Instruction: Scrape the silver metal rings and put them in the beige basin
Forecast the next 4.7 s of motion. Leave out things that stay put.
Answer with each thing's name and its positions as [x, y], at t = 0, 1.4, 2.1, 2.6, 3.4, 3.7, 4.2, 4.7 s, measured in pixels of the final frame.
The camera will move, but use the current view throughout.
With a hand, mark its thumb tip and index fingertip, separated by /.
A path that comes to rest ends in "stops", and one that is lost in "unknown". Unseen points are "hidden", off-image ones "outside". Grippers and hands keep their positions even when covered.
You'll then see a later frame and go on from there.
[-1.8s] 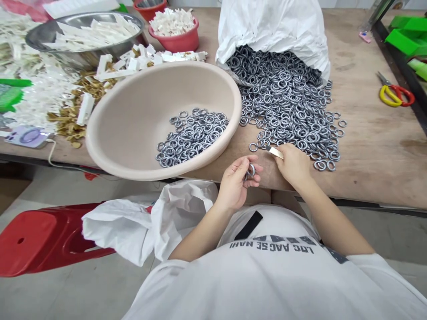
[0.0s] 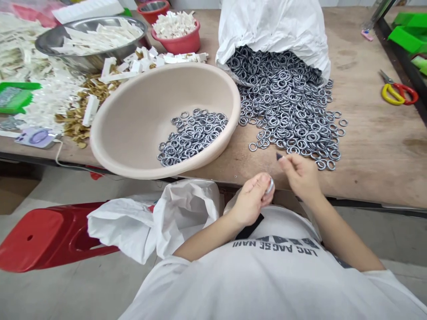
small scraper knife with pale handle: [281, 158] [282, 164] [265, 182] [259, 145] [280, 161] [277, 163] [276, 172] [269, 177]
small bunch of silver rings: [269, 187] [268, 182] [260, 177] [174, 152] hidden hidden hidden hidden
silver metal ring: [253, 147] [269, 181] [262, 175] hidden hidden hidden hidden hidden
left hand: [268, 171]/[266, 188] [267, 170]/[266, 187] [259, 166]/[260, 183] [187, 133]/[195, 127] [266, 164]/[268, 175] [265, 164]/[265, 181] [265, 161]/[264, 182] [263, 163]/[260, 184]
right hand: [280, 163]/[281, 172] [273, 169]/[272, 173] [264, 183]/[272, 190] [259, 151]/[260, 143] [266, 163]/[267, 162] [269, 170]/[266, 167] [269, 177]/[270, 175] [266, 183]/[271, 182]

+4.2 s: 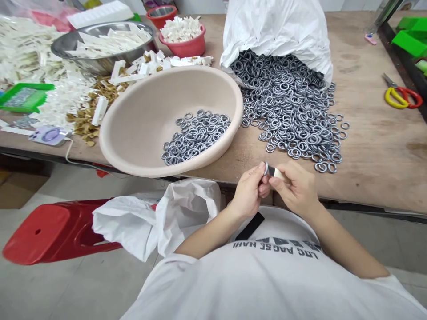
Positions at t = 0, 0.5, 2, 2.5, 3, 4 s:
small scraper knife with pale handle: [276, 172] [269, 177] [280, 155] [276, 168] [265, 180] [272, 152]
handful of silver rings: [265, 169] [265, 169] [256, 172] [262, 175] [259, 175] [251, 174]
left hand: [265, 162]/[264, 182] [263, 163]/[260, 184] [257, 166]/[261, 163] [260, 164]/[261, 179] [259, 162]/[260, 180] [251, 162]/[258, 162]
right hand: [269, 178]/[271, 175] [266, 183]/[271, 182] [270, 155]/[272, 162] [266, 171]/[270, 176] [261, 185]/[268, 187] [272, 155]/[273, 152]

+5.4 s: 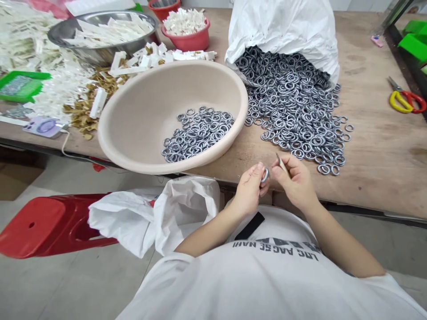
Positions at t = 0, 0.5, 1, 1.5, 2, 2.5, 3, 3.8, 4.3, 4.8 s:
small scraper knife with pale handle: [282, 164] [267, 181] [261, 176] [265, 133] [271, 166] [273, 180] [271, 181] [264, 134] [283, 157] [287, 162]
handful of silver rings: [264, 176] [262, 173] [256, 172] [246, 174] [260, 168] [265, 173] [266, 175] [243, 180] [252, 167] [272, 179]
left hand: [264, 162]/[263, 179] [262, 160]/[262, 177] [259, 162]/[258, 179] [245, 159]/[254, 161] [257, 159]/[259, 174] [264, 161]/[264, 177] [266, 163]/[265, 180] [247, 160]/[251, 167] [262, 159]/[265, 162] [283, 178]/[279, 186]
right hand: [270, 171]/[273, 171] [262, 187]/[271, 187] [263, 175]/[272, 183] [265, 135]/[268, 133] [258, 173]/[261, 172] [267, 183]/[273, 186] [268, 185]/[276, 190] [266, 136]/[269, 134] [271, 154]/[273, 161] [276, 164]/[278, 162]

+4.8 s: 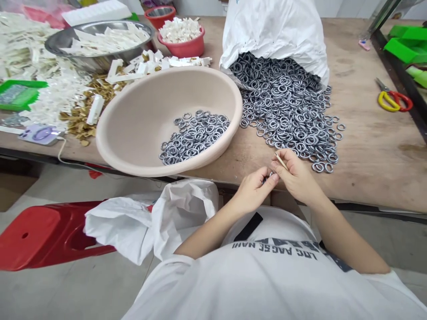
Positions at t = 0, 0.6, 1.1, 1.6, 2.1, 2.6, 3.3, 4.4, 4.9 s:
small scraper knife with pale handle: [281, 161] [280, 165] [268, 176] [274, 149] [261, 134] [277, 164] [269, 183] [296, 148] [292, 158]
handful of silver rings: [267, 178] [266, 182] [260, 179] [253, 184] [246, 180] [264, 175] [261, 182] [250, 172] [263, 172]
silver metal ring: hidden hidden hidden hidden hidden hidden hidden [289, 160] [277, 163]
left hand: [278, 176]/[274, 185] [268, 169]/[267, 182] [262, 165]/[259, 178] [261, 170]/[259, 184] [249, 161]/[249, 170] [261, 165]/[264, 179] [261, 162]/[263, 181] [245, 158]/[252, 155] [276, 165]/[273, 171]
right hand: [271, 164]/[273, 162] [271, 168]/[268, 169] [266, 181]/[272, 185] [270, 150]/[273, 153] [258, 138]/[260, 140] [267, 169]/[267, 176] [264, 188]/[276, 190] [292, 149]/[292, 149] [281, 158]/[281, 162]

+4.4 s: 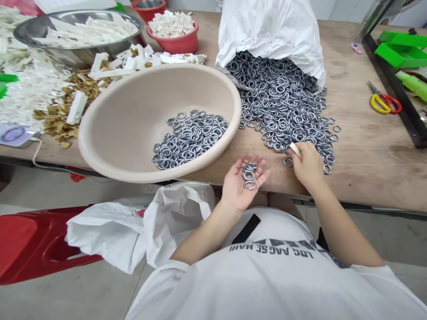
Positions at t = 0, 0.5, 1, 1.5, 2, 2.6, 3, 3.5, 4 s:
small scraper knife with pale handle: [295, 149] [293, 161] [289, 161] [284, 164] [282, 168] [288, 163] [270, 169] [292, 162] [290, 164]
handful of silver rings: [250, 175] [264, 174] [262, 169] [257, 166] [269, 173] [262, 179] [239, 178] [262, 175] [273, 184]
silver metal ring: [288, 162] [279, 166] [276, 165] [271, 164] [271, 171] [266, 171] hidden hidden hidden
left hand: [244, 160]/[251, 157] [278, 168]/[274, 173] [276, 161]/[275, 168] [270, 161]/[271, 167] [269, 163]/[271, 174] [264, 162]/[261, 176] [240, 161]/[238, 173] [277, 168]/[274, 178] [282, 166]/[280, 176]
right hand: [291, 151]/[291, 150] [283, 161]/[282, 164] [279, 162]/[276, 159] [273, 168]/[274, 163] [268, 177]/[269, 165] [277, 165]/[275, 165] [268, 170]/[268, 173] [277, 165]/[279, 169] [280, 168]/[276, 165]

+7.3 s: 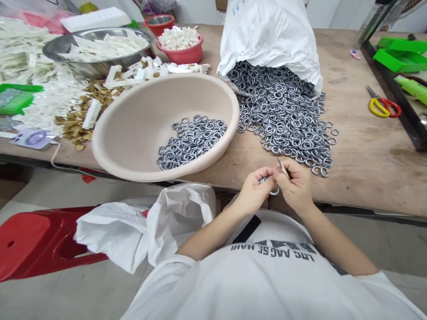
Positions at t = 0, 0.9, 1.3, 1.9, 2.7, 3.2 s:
small scraper knife with pale handle: [283, 169] [284, 168] [269, 182] [288, 163] [213, 115] hidden
handful of silver rings: [268, 185] [260, 186] [259, 186] [265, 198] hidden hidden
silver metal ring: [274, 189] [265, 176] [265, 174] [272, 193] hidden hidden
left hand: [278, 175]/[278, 179] [268, 171]/[264, 183] [267, 170]/[261, 181] [272, 182]/[265, 196] [174, 111]/[181, 117] [271, 150]/[266, 149]
right hand: [274, 171]/[273, 176] [275, 171]/[274, 172] [266, 188]/[273, 190] [284, 167]/[284, 173] [204, 119]/[200, 109] unknown

